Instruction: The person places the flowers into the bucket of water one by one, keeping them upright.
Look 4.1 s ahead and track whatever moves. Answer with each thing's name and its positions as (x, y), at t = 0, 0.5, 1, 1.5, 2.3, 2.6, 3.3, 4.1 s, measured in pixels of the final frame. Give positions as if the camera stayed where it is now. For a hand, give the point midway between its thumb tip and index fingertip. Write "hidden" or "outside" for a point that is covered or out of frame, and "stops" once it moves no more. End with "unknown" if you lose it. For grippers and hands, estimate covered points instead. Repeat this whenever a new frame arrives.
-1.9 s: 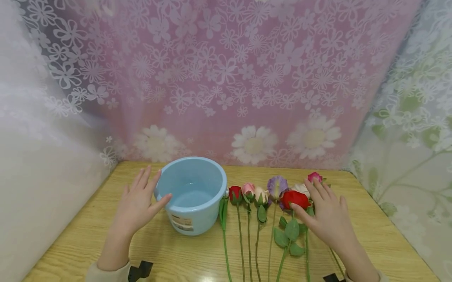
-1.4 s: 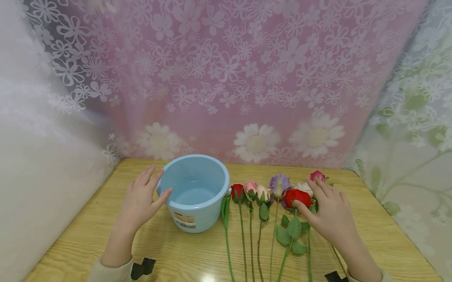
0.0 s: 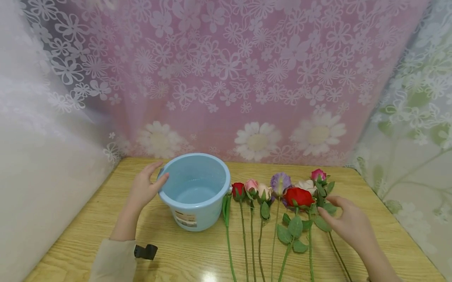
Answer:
right hand: (325, 203) (331, 204) (335, 210) (332, 216) (330, 225) (331, 230) (333, 231) (341, 223)

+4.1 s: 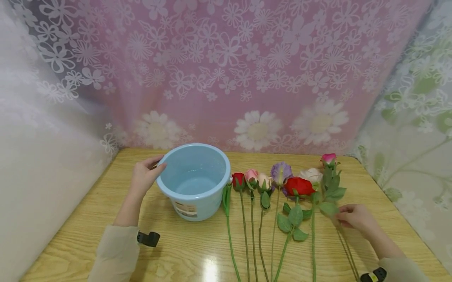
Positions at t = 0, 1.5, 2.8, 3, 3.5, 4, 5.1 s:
magenta rose with leafy stem: (331, 188) (341, 164) (331, 144) (333, 139) (330, 124) (335, 106) (316, 75)
white rose with leafy stem: (312, 179) (336, 208) (337, 213) stops
right hand: (341, 213) (341, 195) (326, 178) (326, 173) (320, 160) (315, 143) (290, 111)

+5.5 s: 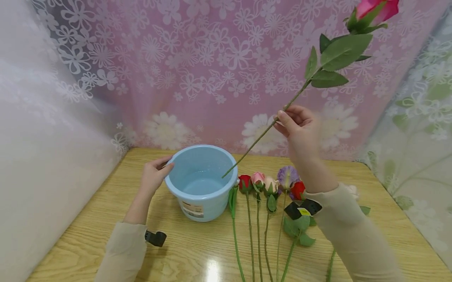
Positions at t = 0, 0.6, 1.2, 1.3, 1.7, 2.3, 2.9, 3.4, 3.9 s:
magenta rose with leafy stem: (311, 78) (270, 91) (243, 110) (238, 112) (230, 116) (222, 122) (219, 126) (231, 134) (231, 134)
right hand: (283, 111) (252, 126) (233, 141) (230, 145) (225, 150) (222, 152) (220, 153) (231, 153) (254, 158)

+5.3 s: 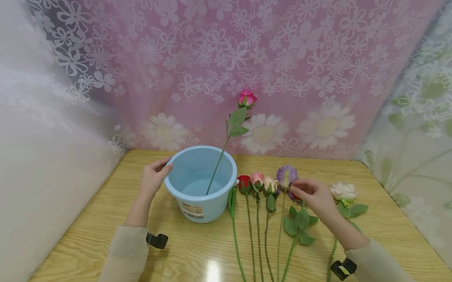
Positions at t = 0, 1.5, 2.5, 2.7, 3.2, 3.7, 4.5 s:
right hand: (294, 186) (329, 218) (341, 232) (342, 235) (343, 240) (341, 241) (338, 238)

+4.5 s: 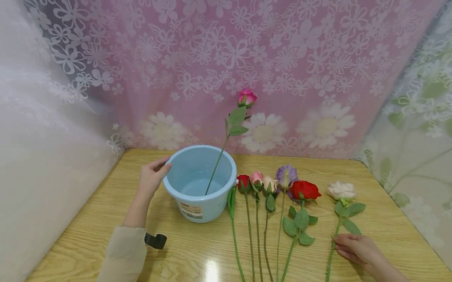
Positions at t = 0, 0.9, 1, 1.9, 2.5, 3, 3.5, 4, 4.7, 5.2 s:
white rose with leafy stem: (340, 218) (346, 215) (347, 214) (353, 194) (343, 186) (329, 174) (319, 167) (314, 160) (309, 143) (296, 128)
right hand: (337, 238) (340, 236) (342, 236) (343, 223) (336, 213) (321, 203) (310, 193) (303, 185) (296, 165) (279, 150)

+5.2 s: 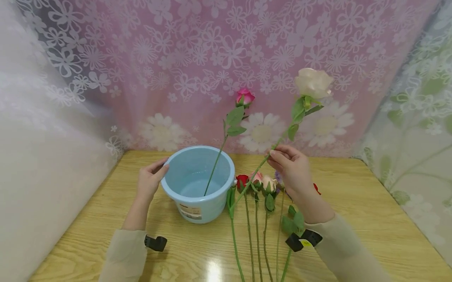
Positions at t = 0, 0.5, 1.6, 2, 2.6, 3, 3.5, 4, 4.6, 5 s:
white rose with leafy stem: (292, 127) (280, 117) (229, 131) (210, 135) (199, 139) (200, 142) (200, 143) (193, 145) stops
right hand: (276, 150) (260, 141) (221, 158) (210, 162) (205, 168) (206, 170) (206, 171) (214, 169) (241, 179) (255, 186)

